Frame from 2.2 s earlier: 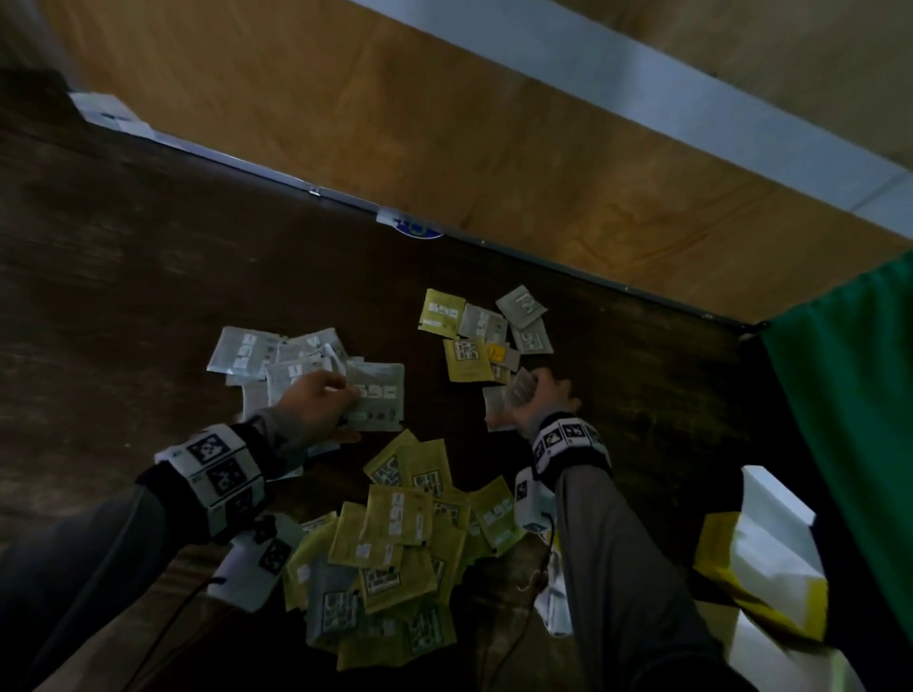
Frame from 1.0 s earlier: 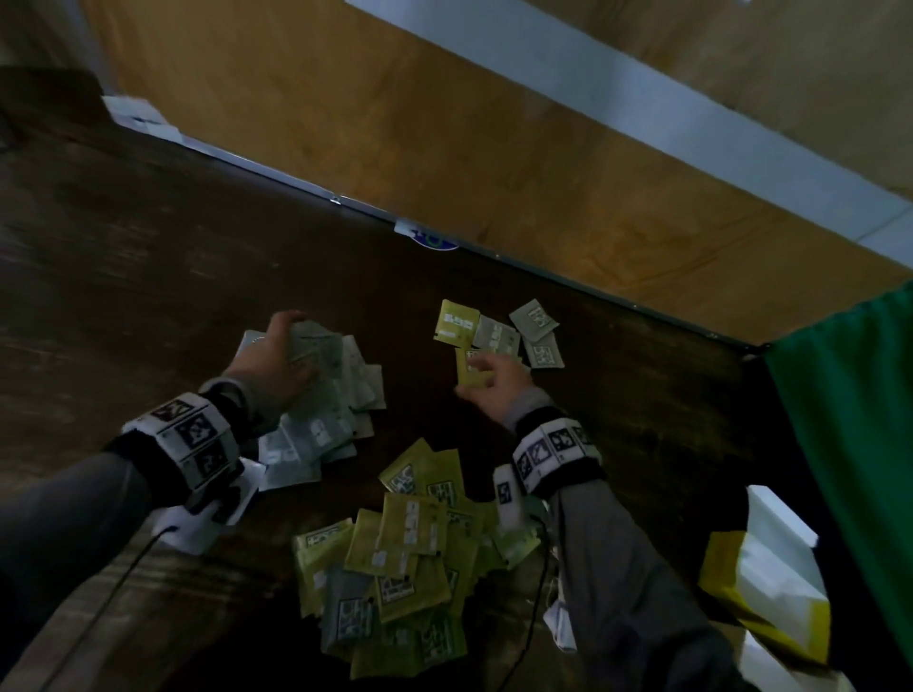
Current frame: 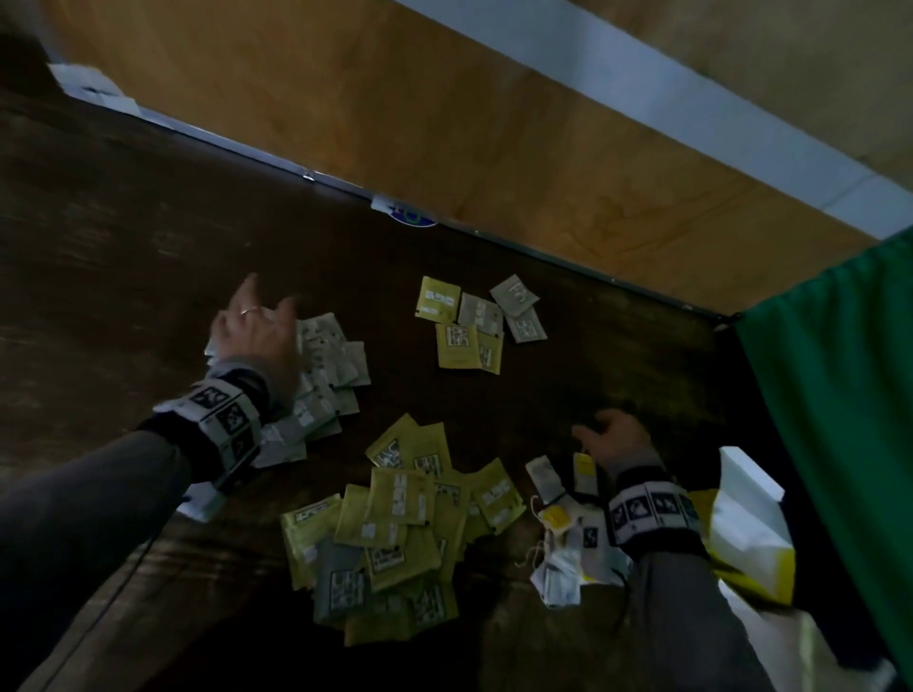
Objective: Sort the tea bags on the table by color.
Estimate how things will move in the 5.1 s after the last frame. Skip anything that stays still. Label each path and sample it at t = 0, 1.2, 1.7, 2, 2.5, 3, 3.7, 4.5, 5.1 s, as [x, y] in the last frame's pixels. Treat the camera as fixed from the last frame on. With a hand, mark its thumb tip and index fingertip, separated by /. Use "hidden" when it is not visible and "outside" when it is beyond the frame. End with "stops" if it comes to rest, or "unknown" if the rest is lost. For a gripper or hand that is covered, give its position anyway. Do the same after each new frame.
small bunch of grey tea packets: [508, 311] [474, 305] [484, 307] [488, 317] [586, 375] [616, 498] [594, 551] [574, 526] [527, 486]
few yellow tea packets: [461, 347] [461, 347] [483, 348] [485, 349] [500, 356] [499, 378] [514, 385] [453, 492] hidden
left hand: [301, 368]/[294, 300] [462, 354]/[440, 313] [468, 362]/[462, 312] [474, 357]/[464, 315] [475, 376]/[488, 343] [459, 368]/[461, 335] [492, 416]/[489, 380] [440, 501]/[454, 456] [479, 511]/[488, 493]
right hand: [575, 427]/[598, 420] [462, 316]/[489, 304] [477, 326]/[498, 301] [480, 329]/[492, 325] [581, 366]/[583, 375] [608, 490]/[601, 489] [590, 544]/[578, 529] [573, 532]/[560, 523] [540, 507]/[531, 491]

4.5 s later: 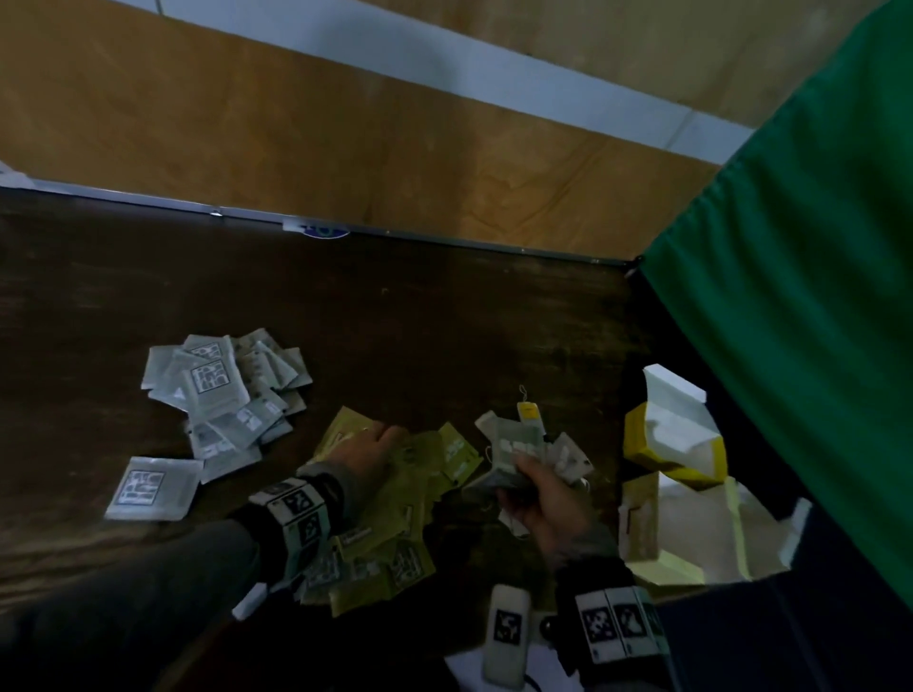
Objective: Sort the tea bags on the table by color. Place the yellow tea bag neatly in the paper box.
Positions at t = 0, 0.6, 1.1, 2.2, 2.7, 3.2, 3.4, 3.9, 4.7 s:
pale yellow paper box: [685, 529] [685, 529] [685, 529] [685, 529] [685, 529] [686, 527] [707, 511] [534, 567] [476, 586]
small bunch of grey tea packets: [519, 454] [470, 430] [428, 450] [202, 383] [209, 375] stops
few yellow tea packets: [407, 454] hidden hidden [391, 464] [391, 464] [391, 464] [391, 464] [391, 464] hidden
grey tea packet: [321, 574] [321, 574] [321, 574] [321, 574] [321, 574] [321, 574] [321, 574] [390, 570] hidden
left hand: [397, 464]/[403, 425] [425, 455]/[432, 441] [443, 468]/[436, 454] [159, 534]/[210, 398] unknown
right hand: [513, 454]/[505, 454] [481, 442]/[473, 433] [406, 475]/[427, 442] [440, 577]/[458, 545] [497, 548]/[508, 529] [637, 543]/[654, 547] [663, 548]/[664, 547] [529, 607]/[527, 617] [370, 609]/[385, 564]

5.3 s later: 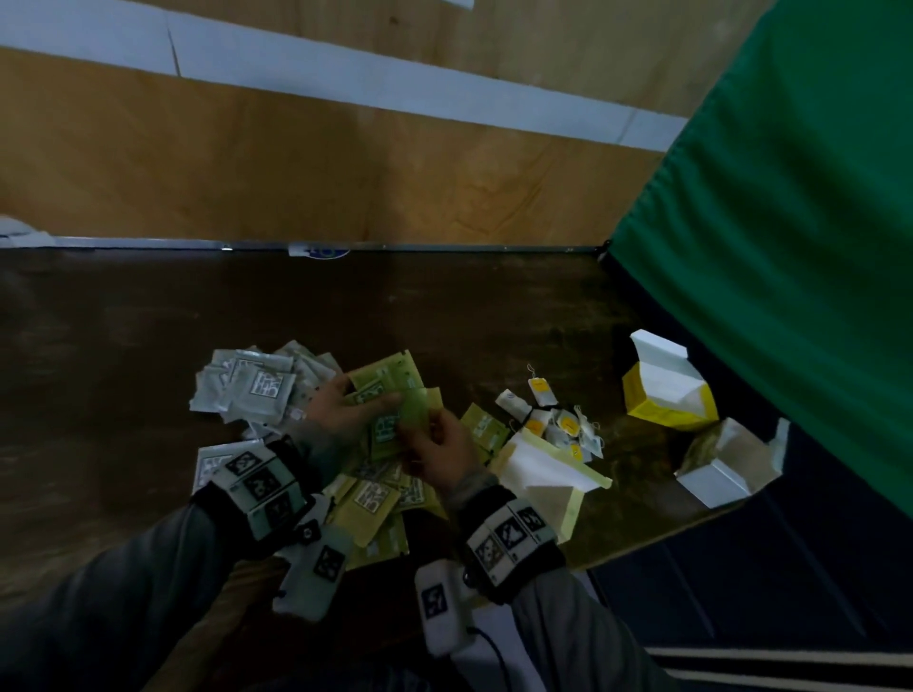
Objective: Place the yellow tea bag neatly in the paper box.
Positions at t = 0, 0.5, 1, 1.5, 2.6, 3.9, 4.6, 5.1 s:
stack of yellow tea packets: [391, 399] [388, 392] [408, 412] [429, 399] [414, 389] [389, 397] [325, 469] [245, 446]
handful of yellow tea packets: hidden hidden hidden hidden hidden hidden [393, 464] [414, 455]
left hand: [402, 398]/[389, 384] [409, 391]/[400, 384] [407, 415]/[406, 385] [436, 384]/[428, 404] [434, 383]/[452, 358] [423, 373]/[417, 395] [314, 540]/[344, 481] [267, 458]/[284, 434]
right hand: [399, 419]/[404, 418] [413, 413]/[419, 412] [427, 422]/[427, 413] [451, 405]/[445, 407] [482, 414]/[482, 421] [429, 392]/[429, 390] [356, 560]/[358, 467] [402, 490]/[395, 468]

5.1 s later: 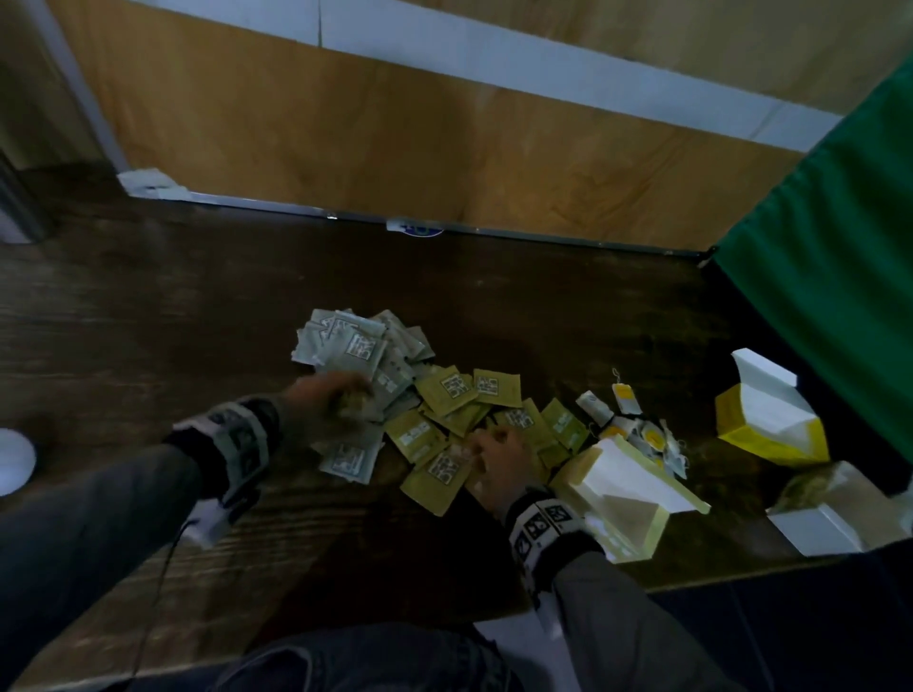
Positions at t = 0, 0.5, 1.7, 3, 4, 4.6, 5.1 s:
stack of yellow tea packets: [342, 407] [315, 422] [311, 398] [343, 408] [379, 414] [538, 376] [589, 397]
handful of yellow tea packets: [492, 442] [496, 429] [492, 468] [461, 432] [458, 496] [567, 415] [599, 433]
left hand: [360, 422]/[377, 401] [330, 443]/[347, 404] [301, 406]/[308, 378] [372, 437]/[374, 401] [365, 414]/[370, 389] [546, 413]/[550, 395] [622, 391]/[629, 342]
right hand: [477, 475]/[472, 451] [510, 445]/[485, 414] [512, 487]/[485, 452] [471, 441]/[466, 430] [467, 483]/[452, 460] [572, 428]/[580, 402] [605, 409]/[609, 399]

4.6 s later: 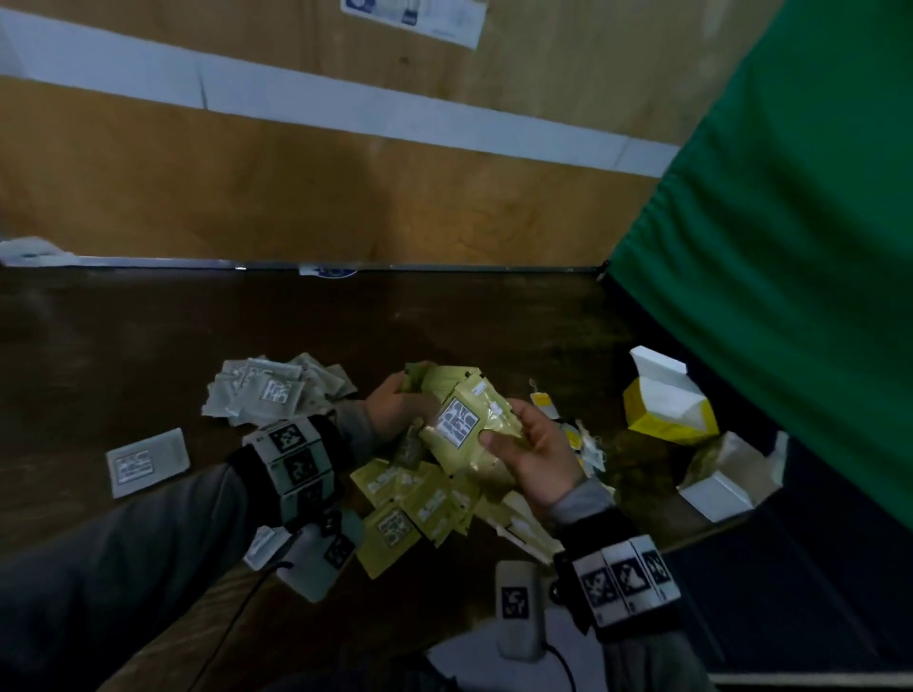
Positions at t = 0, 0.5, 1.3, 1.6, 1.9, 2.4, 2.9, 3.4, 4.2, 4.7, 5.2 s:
stack of yellow tea packets: [435, 392] [483, 403] [423, 372] [441, 389] [449, 410] [472, 410] [484, 410] [479, 405] [467, 422] [483, 410] [476, 416]
handful of yellow tea packets: [471, 425] [498, 437] [505, 367] hidden hidden hidden hidden hidden hidden hidden hidden
left hand: [445, 425]/[449, 408] [511, 395]/[512, 350] [437, 343]/[440, 313] [443, 333]/[464, 335] [496, 369]/[482, 370] [489, 362]/[515, 387] [490, 403]/[514, 392] [498, 373]/[507, 380] [487, 372]/[496, 412] [510, 398]/[507, 369] unknown
right hand: [478, 437]/[481, 411] [498, 414]/[505, 405] [518, 382]/[525, 389] [416, 446]/[429, 398] [424, 465]/[458, 383] [434, 464]/[490, 351] [447, 456]/[502, 365] [460, 439]/[511, 363] [452, 453]/[499, 374] [456, 439]/[482, 396] unknown

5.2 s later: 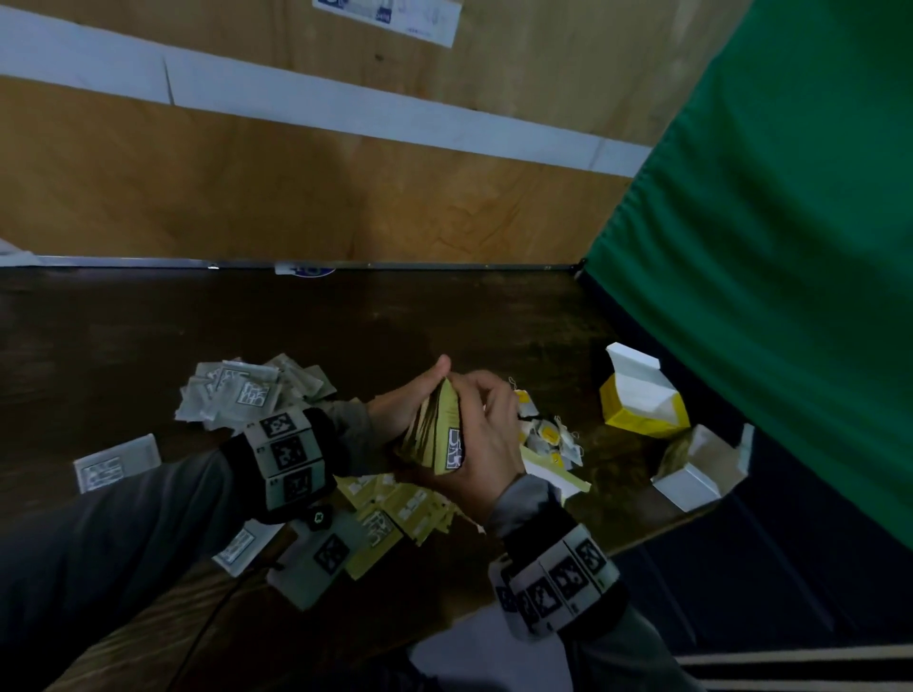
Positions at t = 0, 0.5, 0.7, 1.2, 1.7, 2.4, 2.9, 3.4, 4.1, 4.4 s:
pale yellow paper box: [549, 478] [549, 478] [549, 478] [501, 499] [519, 513] [548, 501] stops
stack of yellow tea packets: [454, 417] [447, 423] [466, 424] [541, 467] [515, 509] [535, 509] [548, 512] stops
loose yellow tea packets: hidden hidden hidden hidden [435, 523] [435, 523] [419, 508] [402, 499] [409, 504] [401, 514]

